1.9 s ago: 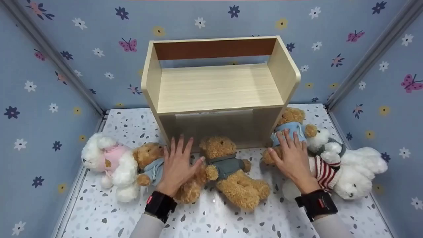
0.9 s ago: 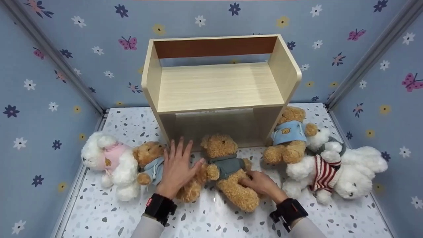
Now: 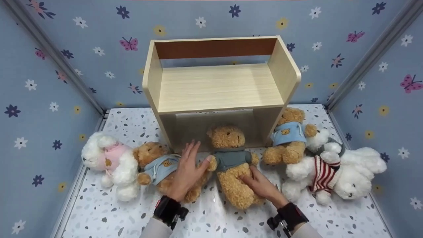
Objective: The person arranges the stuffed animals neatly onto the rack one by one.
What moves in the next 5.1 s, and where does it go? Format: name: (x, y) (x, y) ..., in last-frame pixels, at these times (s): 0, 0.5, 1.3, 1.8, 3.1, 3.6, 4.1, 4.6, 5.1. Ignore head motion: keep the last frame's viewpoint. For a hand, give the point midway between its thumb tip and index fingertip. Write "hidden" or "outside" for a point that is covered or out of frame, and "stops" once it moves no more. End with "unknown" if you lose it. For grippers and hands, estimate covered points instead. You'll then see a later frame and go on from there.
brown teddy bear in dark green shirt: (233, 162) (236, 155) (234, 160) (235, 155) (238, 136) (242, 130) (243, 126) (242, 122) (242, 122)
left hand: (199, 147) (210, 150) (214, 152) (217, 147) (221, 128) (223, 120) (227, 129) (230, 125) (226, 123)
right hand: (238, 167) (239, 163) (251, 149) (242, 145) (250, 126) (256, 120) (256, 115) (246, 124) (241, 134)

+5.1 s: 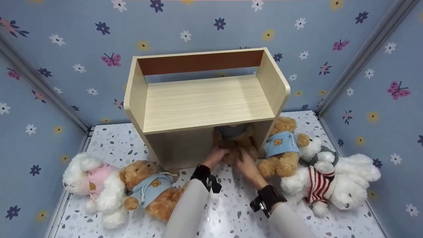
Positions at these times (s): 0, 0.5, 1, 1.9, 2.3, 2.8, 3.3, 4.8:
brown teddy bear in blue hoodie: (153, 189) (153, 189) (153, 189) (156, 189) (156, 189) (157, 191) (169, 201) (210, 197)
left hand: (217, 136) (210, 141) (189, 146) (135, 166) (133, 169) (135, 173) (146, 182) (189, 174)
right hand: (233, 148) (237, 150) (239, 153) (240, 157) (241, 159) (240, 161) (239, 164) (213, 183)

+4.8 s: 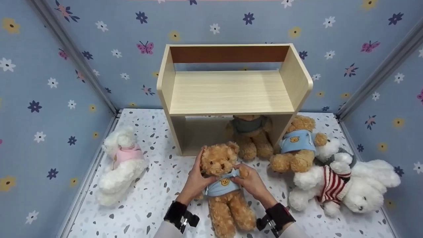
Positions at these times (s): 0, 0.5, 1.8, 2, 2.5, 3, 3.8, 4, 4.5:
brown teddy bear in blue hoodie: (223, 184) (227, 177) (220, 154) (219, 144) (221, 132) stops
left hand: (205, 159) (208, 170) (204, 150) (203, 139) (204, 124) (206, 124) (203, 132) (202, 132) (192, 140)
right hand: (227, 170) (234, 166) (226, 148) (226, 141) (229, 126) (232, 125) (237, 127) (241, 128) (246, 136)

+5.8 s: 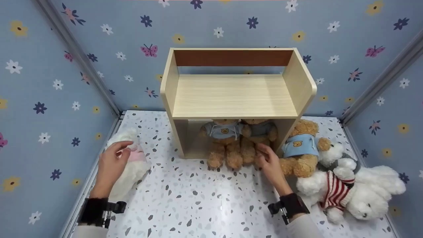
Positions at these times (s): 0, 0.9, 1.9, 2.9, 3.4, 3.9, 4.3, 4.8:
white teddy bear in pink shirt: (133, 160) (131, 163) (142, 164) (178, 173) (190, 166) (194, 153) (200, 148) (202, 145)
left hand: (126, 142) (116, 164) (135, 166) (166, 172) (176, 164) (180, 146) (184, 145) (186, 144)
right hand: (253, 147) (254, 149) (256, 151) (229, 162) (234, 162) (238, 163) stops

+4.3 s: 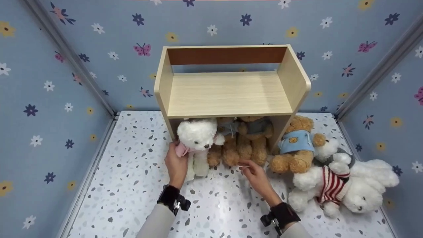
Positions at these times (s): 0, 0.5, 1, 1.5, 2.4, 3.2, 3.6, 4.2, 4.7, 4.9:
white teddy bear in pink shirt: (196, 147) (198, 143) (197, 141) (198, 136) stops
left hand: (180, 145) (182, 143) (184, 140) (185, 133) (193, 139) (187, 146) (188, 142) (183, 149) (179, 153) (177, 152)
right hand: (236, 161) (238, 161) (239, 161) (241, 161) (264, 157) (311, 143) (316, 139) (303, 143) stops

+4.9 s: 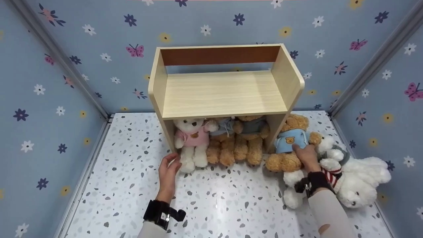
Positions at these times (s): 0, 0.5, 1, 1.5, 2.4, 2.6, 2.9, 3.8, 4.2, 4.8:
golden teddy bear in blue hoodie: (292, 141) (304, 135) (313, 141) (305, 153) (269, 168) (261, 168) (250, 168) (240, 166) (235, 166) (238, 164)
left hand: (173, 154) (169, 155) (168, 155) (169, 155) (194, 151) (202, 149) (217, 152) (219, 156) (214, 155) (217, 158)
right hand: (299, 141) (310, 136) (321, 140) (308, 153) (269, 169) (264, 168) (254, 166) (256, 156) (256, 156) (251, 154)

